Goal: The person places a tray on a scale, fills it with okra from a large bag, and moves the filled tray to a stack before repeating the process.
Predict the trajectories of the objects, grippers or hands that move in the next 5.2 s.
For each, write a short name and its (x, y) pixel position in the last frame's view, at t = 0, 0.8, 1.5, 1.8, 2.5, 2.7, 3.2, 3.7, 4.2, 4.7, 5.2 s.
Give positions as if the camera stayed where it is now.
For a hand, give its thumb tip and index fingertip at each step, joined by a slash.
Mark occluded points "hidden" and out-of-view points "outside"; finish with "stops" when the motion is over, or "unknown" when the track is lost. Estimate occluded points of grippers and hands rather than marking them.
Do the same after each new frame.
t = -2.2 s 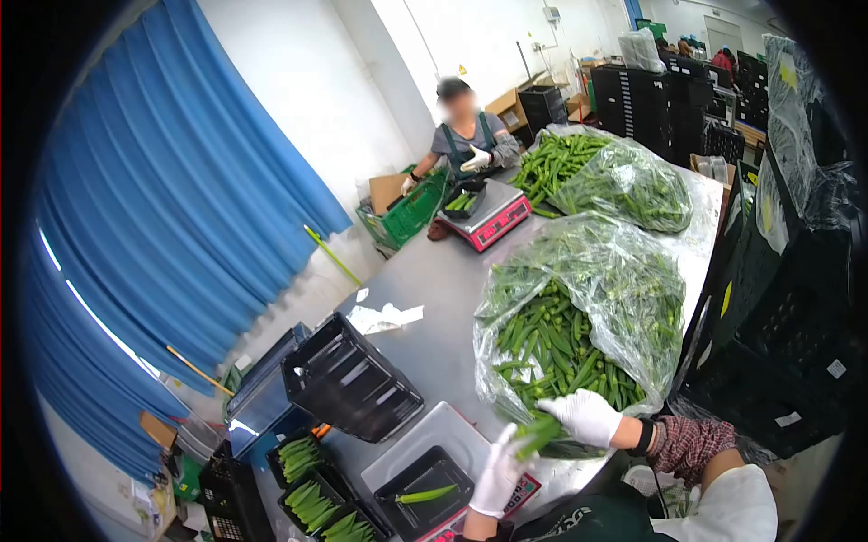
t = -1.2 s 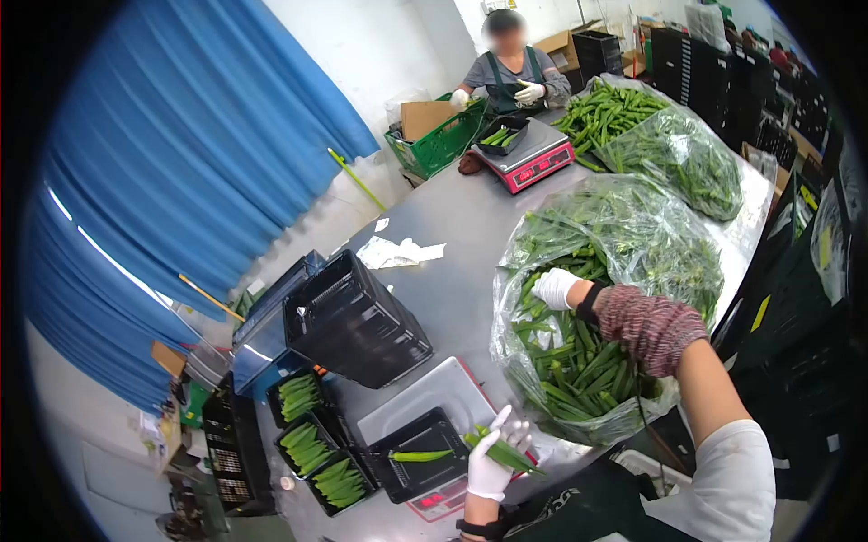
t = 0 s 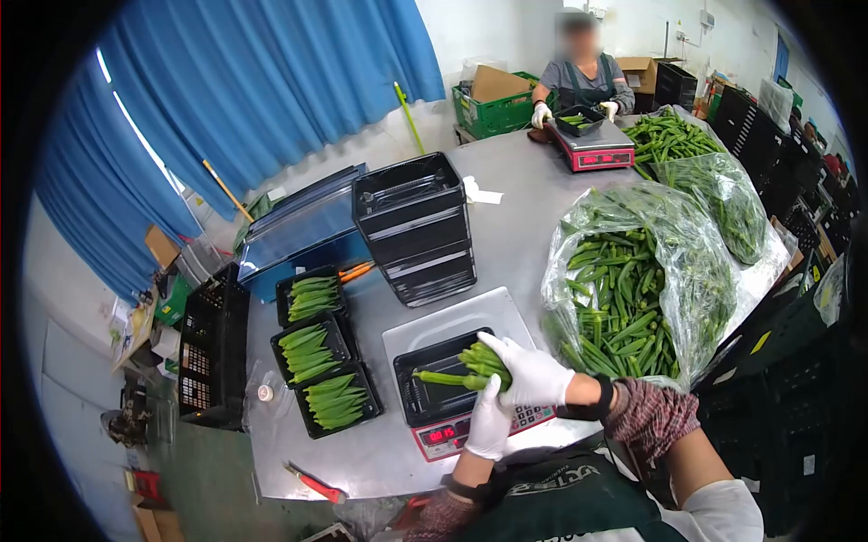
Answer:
bunch of green okra: (488, 366) (452, 387) stops
bunch of green okra: hidden hidden hidden hidden hidden hidden hidden (583, 321) (587, 353) (561, 391) (545, 351)
left hand: (485, 374)/(502, 359) (433, 403)/(421, 382) (448, 387)/(446, 361) (531, 377)/(534, 345) (610, 364)/(614, 339) (598, 365)/(601, 340) (596, 386)/(600, 357) (576, 382)/(562, 345) (559, 379)/(574, 352) (574, 391)/(569, 382) (566, 338)/(542, 320)
right hand: (499, 396)/(485, 335) (473, 385)/(470, 371) (496, 372)/(502, 369) (646, 388)/(643, 383) (618, 294)/(620, 277) (609, 296)/(614, 265) (614, 300)/(613, 257) (589, 344)/(575, 296) (628, 322)/(613, 321) (583, 380)/(556, 356) (564, 369)/(556, 358)

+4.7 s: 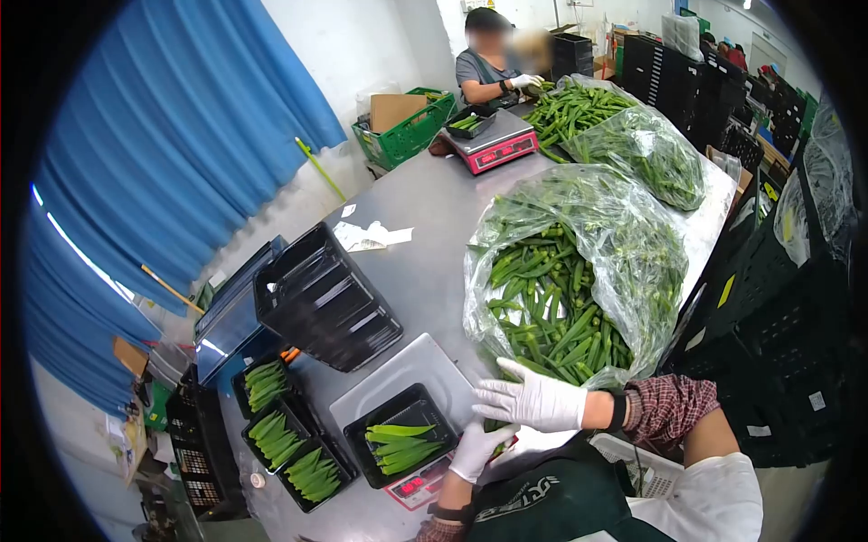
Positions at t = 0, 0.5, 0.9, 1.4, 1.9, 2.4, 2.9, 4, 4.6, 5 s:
bunch of green okra: (498, 431) (463, 405) (465, 429) (472, 423) (502, 390) (505, 389) (498, 384) (487, 376) (450, 391) (380, 446)
left hand: (514, 425)/(508, 416) (487, 379)/(462, 364) (473, 398)/(465, 380) (477, 397)/(473, 379) (511, 376)/(508, 346) (482, 392)/(499, 363) (474, 385)/(494, 366) (492, 392)/(488, 362) (462, 419)/(421, 396) (376, 481)/(348, 467)
right hand: (516, 415)/(477, 403) (498, 406)/(488, 396) (486, 308)/(478, 302) (550, 314)/(543, 298) (552, 321)/(550, 321) (531, 382)/(482, 384) (522, 398)/(481, 385) (513, 365)/(500, 339) (449, 418)/(433, 379) (380, 449)/(356, 421)

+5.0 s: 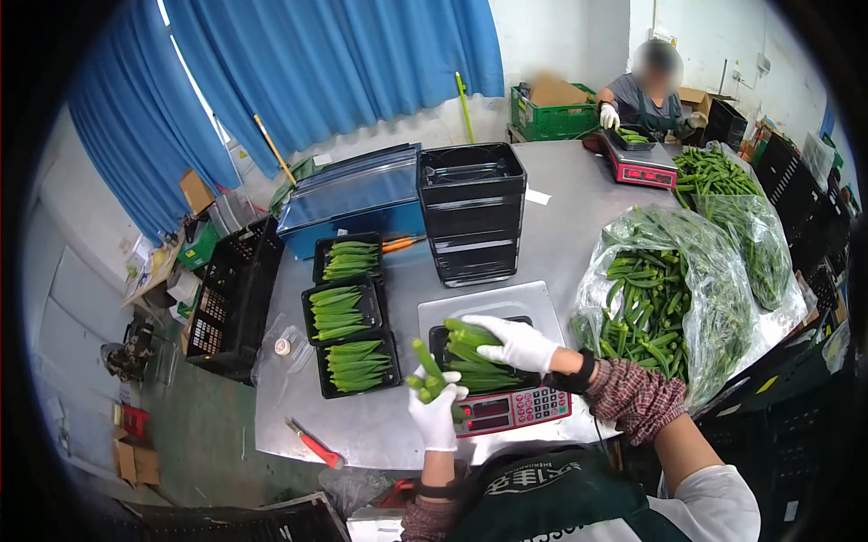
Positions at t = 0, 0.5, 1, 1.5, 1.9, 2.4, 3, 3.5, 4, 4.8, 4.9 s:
bunch of green okra: (449, 363) (467, 363) (413, 389) (478, 326) (481, 360) stops
green okra pod: hidden hidden hidden hidden hidden hidden (512, 341) (593, 376) hidden hidden hidden
long green okra pod: hidden hidden hidden hidden hidden hidden hidden hidden hidden (646, 342) (639, 362)
left hand: (452, 387)/(429, 362) (489, 379)/(462, 338) (400, 366)/(398, 344) (419, 350)/(377, 334) (464, 380)/(433, 343) (483, 382)/(457, 335) (485, 382)/(465, 341) (500, 375)/(491, 337) (510, 370)/(507, 325) (623, 365)/(614, 323) (629, 365)/(627, 337)
right hand: (479, 355)/(468, 320) (473, 358)/(462, 339) (480, 357)/(473, 327) (492, 340)/(481, 305) (519, 328)/(515, 319) (516, 333)/(518, 332) (542, 333)/(544, 329) (629, 379)/(629, 381) (681, 420)/(685, 410) (654, 354)/(649, 334) (650, 356)/(643, 342)

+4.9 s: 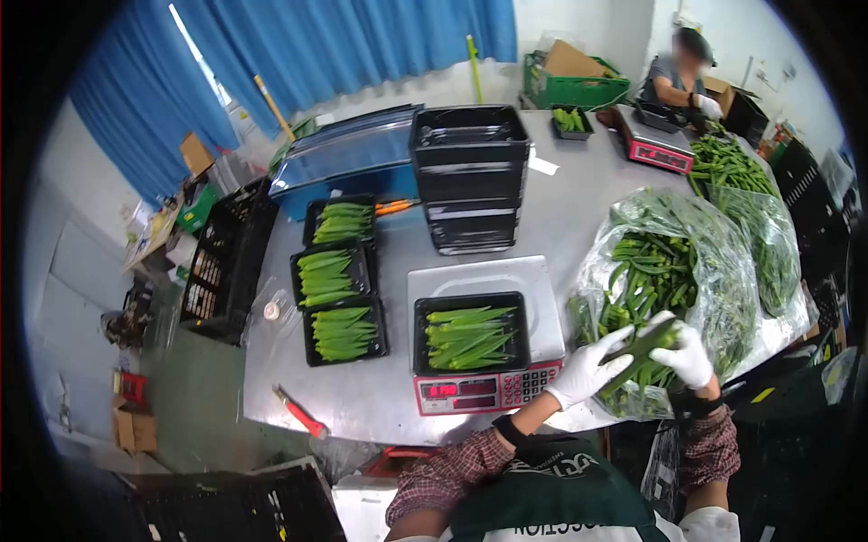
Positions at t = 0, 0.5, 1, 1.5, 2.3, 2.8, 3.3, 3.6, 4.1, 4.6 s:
long green okra pod: (637, 358) (607, 316) (491, 297) (467, 318) (464, 318) (606, 422) hidden hidden hidden hidden
small bunch of green okra: hidden hidden hidden hidden hidden hidden hidden hidden (664, 344) (591, 384)
left hand: (627, 361)/(627, 328) (595, 338)/(594, 322) (459, 312)/(465, 300) (398, 332)/(401, 312) (429, 328)/(431, 306) (521, 379)/(528, 341) (498, 362)/(491, 318) (577, 381)/(584, 349) (640, 336)/(643, 328) (594, 381)/(611, 370)
right hand: (651, 355)/(645, 338) (610, 327)/(603, 322) (686, 311)/(695, 286) (618, 346)/(618, 320) (495, 316)/(496, 312) (611, 439)/(616, 420) (642, 349)/(659, 326) (626, 323)/(635, 322) (685, 352)/(681, 338) (604, 378)/(611, 373)

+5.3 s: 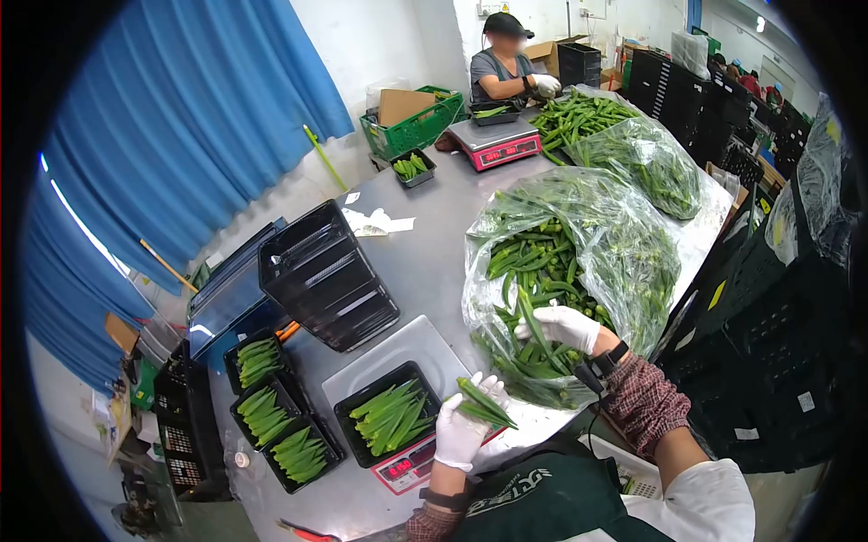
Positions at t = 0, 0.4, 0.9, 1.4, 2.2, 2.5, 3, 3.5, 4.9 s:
black plastic tray: (389, 413) (389, 413) (389, 413) (389, 413) (285, 426) (230, 361) (256, 354) (241, 352) (231, 358)
small bunch of green okra: (484, 405) (438, 410) (366, 401) (355, 427) hidden hidden hidden hidden hidden
green okra pod: hidden hidden hidden (326, 444) (302, 503) (327, 522) (351, 490) (322, 482) (332, 478)
left hand: (461, 398)/(480, 376) (427, 403)/(441, 387) (305, 469)/(296, 449) (297, 435)/(304, 408) (277, 489)/(270, 478) (303, 506)/(301, 501) (319, 479)/(324, 480) (294, 471)/(293, 470) (305, 483)/(301, 454)
right hand: (534, 316)/(522, 325) (450, 426)/(432, 389) (380, 401)/(372, 387) (364, 425)/(353, 406) (306, 400)/(311, 399) (251, 347)/(253, 344) (270, 353)/(292, 348) (263, 362)/(269, 356) (397, 419)/(399, 417)

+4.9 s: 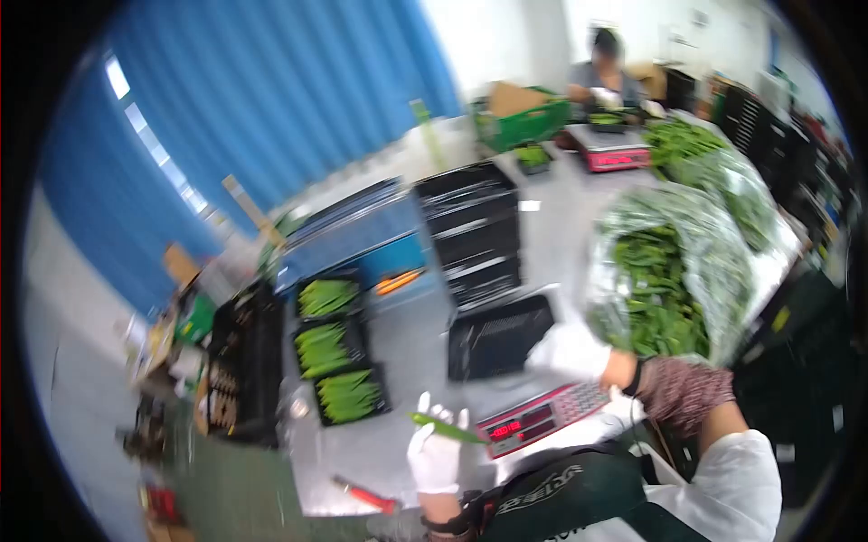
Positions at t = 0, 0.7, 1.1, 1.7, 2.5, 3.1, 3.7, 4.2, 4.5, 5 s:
black plastic tray: (502, 339) (506, 368) stops
green okra pod: (448, 428) (510, 361) stops
bunch of green okra: hidden hidden (659, 310) (617, 342) (615, 344) (629, 352) (599, 365) (601, 355) (627, 339) (588, 362)
left hand: (429, 427)/(424, 397) (548, 358)/(520, 337) (648, 314)/(639, 294) (612, 327)/(601, 317) (593, 315)/(616, 308) (607, 330)/(615, 323) (591, 340)/(592, 330) (592, 335)/(594, 322) (610, 326)/(615, 313) (553, 347)/(570, 331)
right hand: (545, 366)/(547, 364) (631, 305)/(631, 303) (686, 312)/(672, 298) (639, 333)/(640, 328) (655, 278)/(654, 271) (626, 340)/(630, 325) (609, 283)/(614, 286) (622, 254)/(631, 264) (633, 320)/(651, 318) (623, 360)/(603, 349)

